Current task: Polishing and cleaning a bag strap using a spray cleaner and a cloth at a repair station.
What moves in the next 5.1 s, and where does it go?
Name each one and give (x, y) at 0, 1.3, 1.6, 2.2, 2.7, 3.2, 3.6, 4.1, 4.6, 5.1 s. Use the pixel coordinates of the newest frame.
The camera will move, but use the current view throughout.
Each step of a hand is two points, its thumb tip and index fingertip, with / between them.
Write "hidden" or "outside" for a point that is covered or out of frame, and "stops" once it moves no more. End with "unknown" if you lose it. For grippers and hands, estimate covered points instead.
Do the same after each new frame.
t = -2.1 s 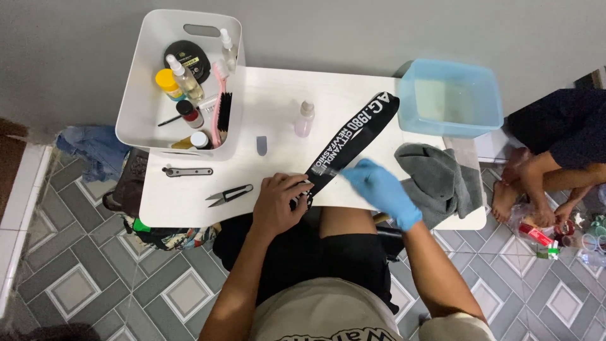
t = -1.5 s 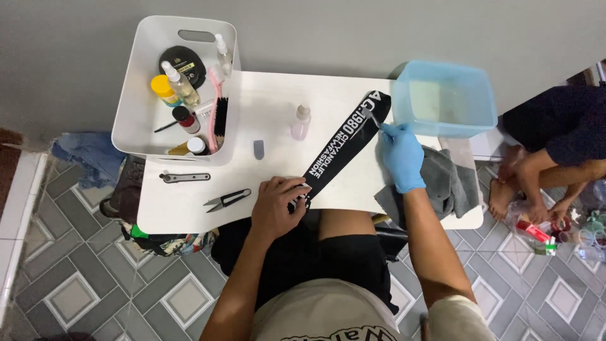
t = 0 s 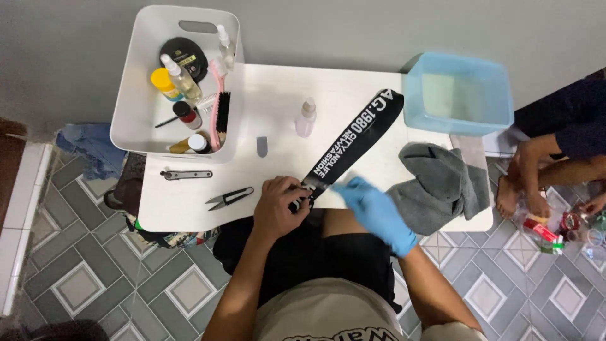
small toothbrush-style cleaning brush: (324, 188) (357, 177) (336, 197) (383, 151) (383, 147) (366, 159) (375, 154) (341, 197) (334, 201) (363, 158)
left hand: (306, 199)/(310, 195) (308, 201)/(307, 178) (309, 199)/(311, 194) (307, 198)/(310, 194) (307, 198)/(310, 195) (307, 200)/(309, 197) (307, 202)/(309, 199) (306, 202)/(310, 199) (306, 201)/(309, 197) (306, 201)/(307, 190)
right hand: (348, 193)/(337, 182) (362, 195)/(353, 187) (362, 201)/(352, 193) (385, 177)/(379, 170) (388, 172)/(383, 163) (386, 172)/(376, 161) (386, 173)/(379, 166) (369, 197)/(359, 192) (358, 202)/(346, 194) (364, 179)/(358, 170)

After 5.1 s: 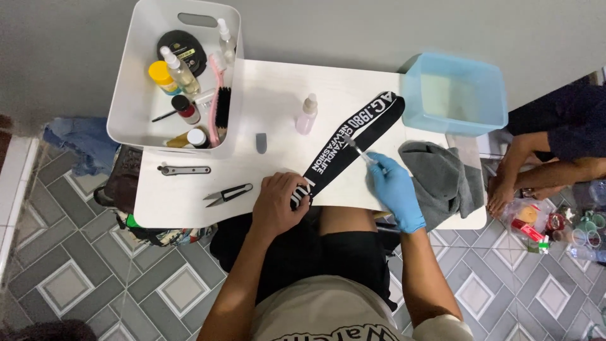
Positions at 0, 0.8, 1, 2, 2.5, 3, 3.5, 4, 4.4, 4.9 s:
small toothbrush-style cleaning brush: (364, 155) (357, 155) (325, 184) (339, 177) (358, 159) (363, 157) (334, 176) (343, 168) (332, 170) (352, 155)
left hand: (307, 197)/(308, 186) (305, 197)/(301, 171) (305, 196)/(303, 172) (305, 196)/(300, 173) (305, 197)/(301, 174) (305, 197)/(303, 175) (305, 197)/(303, 176) (304, 192)/(306, 181) (310, 187)/(307, 182) (310, 185)/(308, 180)
right hand: (364, 176)/(358, 167) (359, 171)/(352, 164) (348, 183)/(339, 176) (352, 183)/(345, 178) (357, 173)/(350, 169) (360, 170)/(357, 167) (355, 178)/(347, 171) (359, 176)/(348, 171) (345, 178)/(339, 167) (354, 173)/(346, 159)

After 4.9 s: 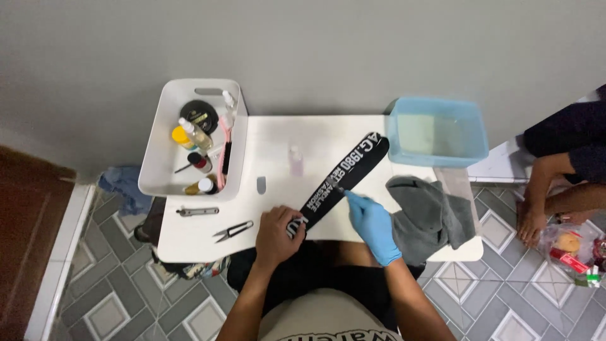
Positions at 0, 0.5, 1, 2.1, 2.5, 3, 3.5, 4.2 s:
small toothbrush-style cleaning brush: (345, 192) (348, 189) (342, 202) (361, 174) (363, 177) (348, 207) (329, 230) (357, 203)
right hand: (346, 209)/(340, 196) (349, 210)/(345, 202) (344, 213)/(338, 204) (362, 195)/(356, 188) (363, 199)/(358, 190) (358, 223)/(351, 213) (348, 228)/(344, 219) (364, 216)/(362, 211)

